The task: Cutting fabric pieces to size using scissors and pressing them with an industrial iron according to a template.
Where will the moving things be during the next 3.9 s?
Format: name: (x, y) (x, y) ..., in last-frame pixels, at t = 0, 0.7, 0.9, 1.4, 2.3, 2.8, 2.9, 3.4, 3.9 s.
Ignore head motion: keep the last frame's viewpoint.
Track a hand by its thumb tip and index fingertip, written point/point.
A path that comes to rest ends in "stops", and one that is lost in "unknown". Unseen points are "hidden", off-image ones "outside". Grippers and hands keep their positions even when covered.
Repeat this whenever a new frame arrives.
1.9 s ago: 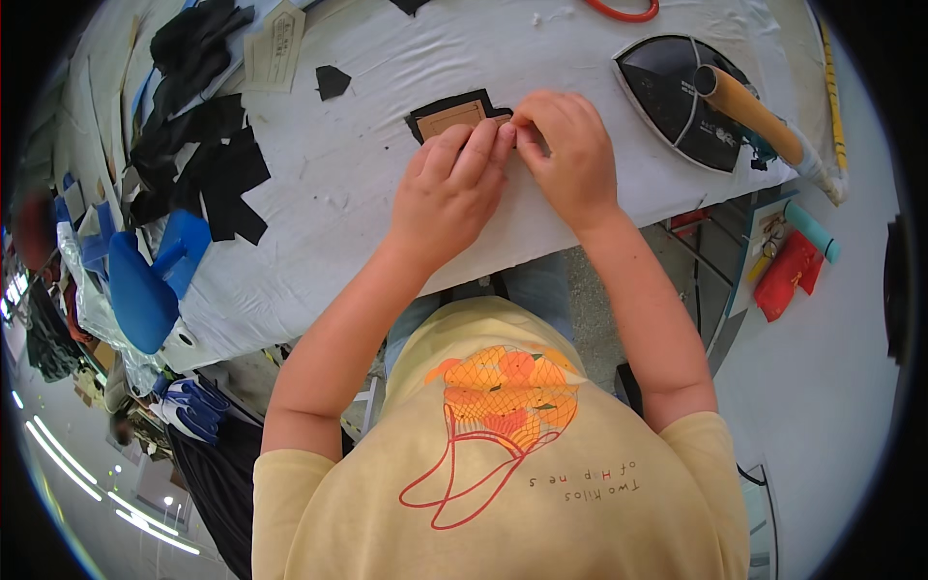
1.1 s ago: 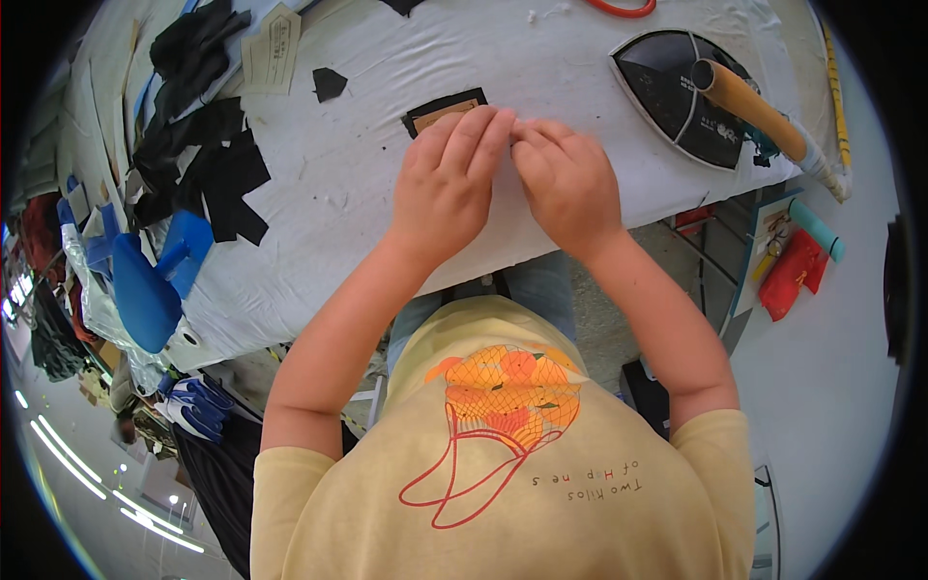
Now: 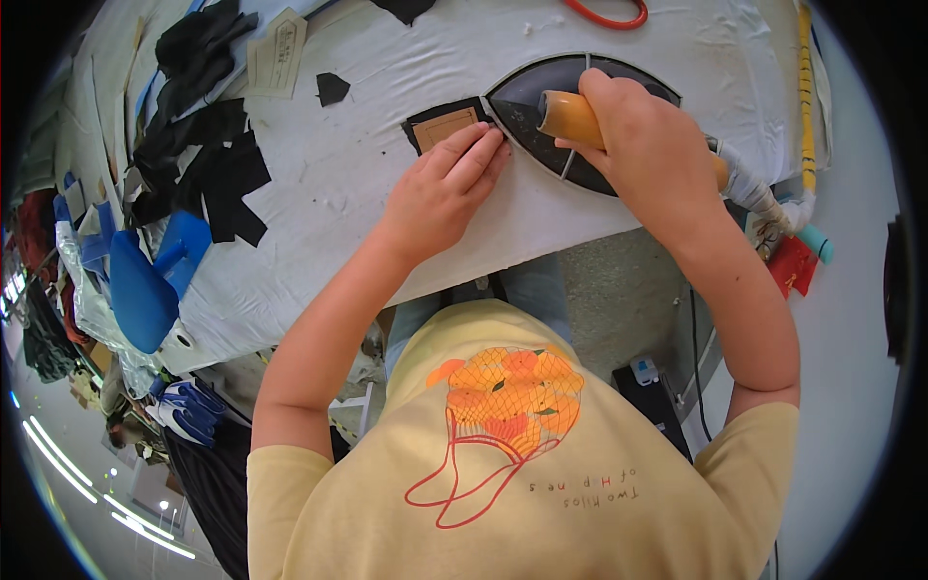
industrial iron with wooden handle: (586, 122) (562, 128) (584, 129) (681, 104) stops
black fabric piece with brown cardboard template: (448, 128) (443, 130) (450, 129) (471, 134) (462, 127) (447, 125) stops
left hand: (474, 180)/(504, 146) (449, 197)/(460, 175) (450, 195)/(460, 174) (480, 126)/(476, 116) (482, 131)/(481, 124) (481, 151)/(489, 143) (480, 154)/(487, 145) (472, 154)/(485, 128) (470, 159)/(494, 124)
right hand: (575, 133)/(595, 98) (569, 138)/(562, 124) (603, 144)/(594, 130) (594, 157)/(602, 103) (513, 172)/(509, 149) (517, 172)/(515, 149) (520, 173)/(515, 150) (529, 172)/(512, 147) (540, 173)/(515, 136)

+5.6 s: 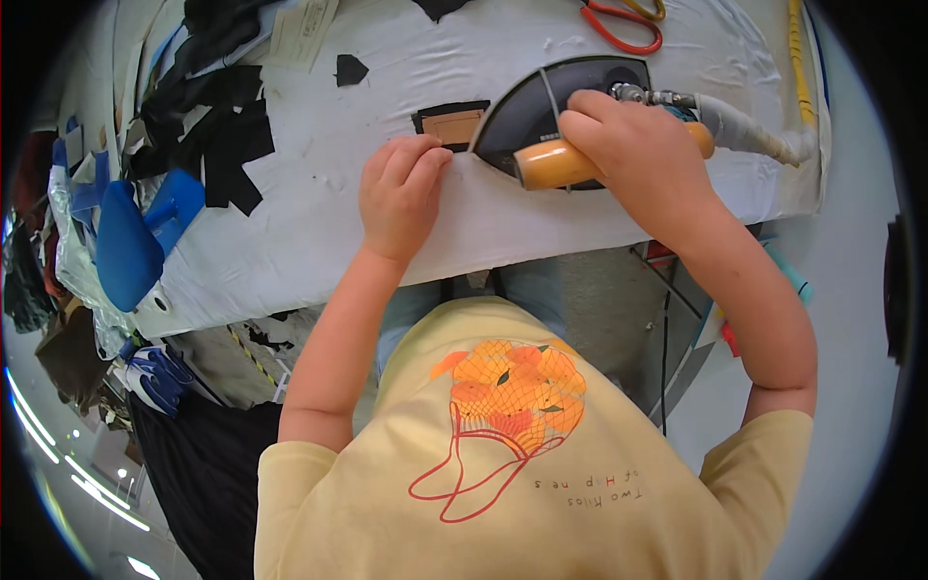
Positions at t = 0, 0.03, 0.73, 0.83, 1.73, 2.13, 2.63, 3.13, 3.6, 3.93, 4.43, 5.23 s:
industrial iron with wooden handle: (566, 125) (571, 128) (666, 129) (666, 129) (666, 129) (658, 132) (565, 117) (569, 119) (514, 116) (574, 134) (661, 140) (661, 140)
black fabric piece with brown cardboard template: (454, 128) (454, 128) (465, 123) (465, 124) (462, 124) (463, 124) (456, 117) (461, 120) (431, 136) (455, 129) (475, 130) (461, 120)
left hand: (442, 160)/(445, 154) (441, 160)/(444, 154) (457, 161)/(479, 131) (457, 162)/(478, 130) (446, 157)/(490, 121) (445, 160)/(483, 127) (451, 163)/(479, 130) (454, 165)/(485, 132) (435, 169)/(435, 158) (426, 150)/(426, 139) (474, 109)/(454, 93) (468, 111)/(462, 104)
right hand: (593, 145)/(586, 135) (600, 147)/(594, 137) (542, 157)/(531, 125) (532, 147)/(515, 118) (594, 156)/(597, 124) (692, 152)/(693, 127) (606, 132)/(601, 106) (624, 145)/(605, 111) (553, 131)/(541, 113) (619, 157)/(608, 138) (532, 198)/(538, 143) (477, 192)/(475, 149)

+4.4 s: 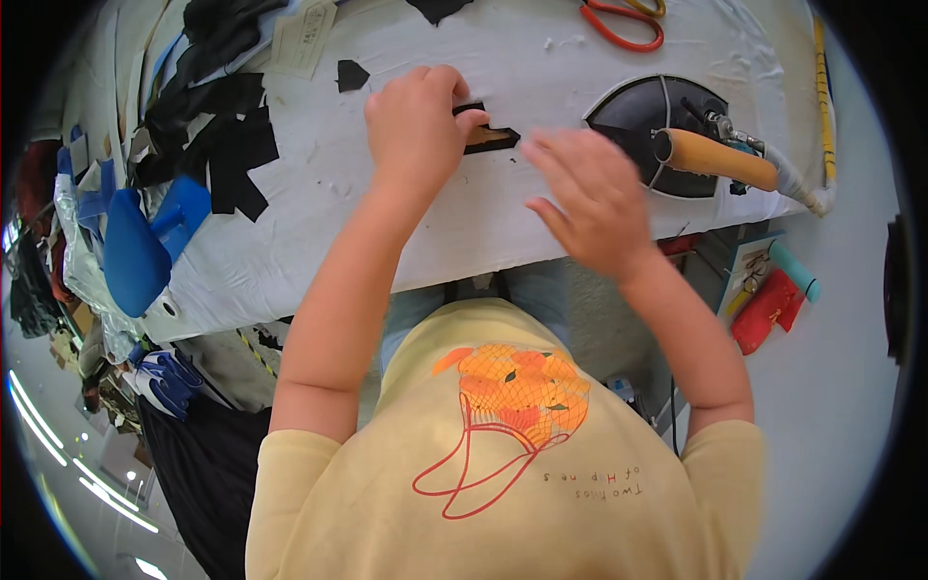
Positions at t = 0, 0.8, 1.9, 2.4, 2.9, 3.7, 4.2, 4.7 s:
industrial iron with wooden handle: (666, 138) (666, 138) (621, 119) (531, 101) (468, 108) (683, 131) (700, 145) (700, 145)
black fabric piece with brown cardboard template: (477, 132) (462, 122) (478, 135) (461, 137) (465, 136) (472, 133) (470, 186) (441, 279)
left hand: (475, 111)/(454, 96) (469, 114)/(463, 107) (458, 162)/(482, 128) (447, 156)/(452, 124) (417, 180)/(409, 162) (445, 125)/(440, 108) (458, 227)/(418, 170) (446, 352)/(379, 331)
right hand: (535, 199)/(539, 143) (481, 194)/(477, 151) (655, 119)/(663, 98) (564, 97)/(553, 76) (489, 110)/(467, 94) (700, 133)/(716, 99) (485, 260)/(506, 194) (500, 308)/(466, 267)

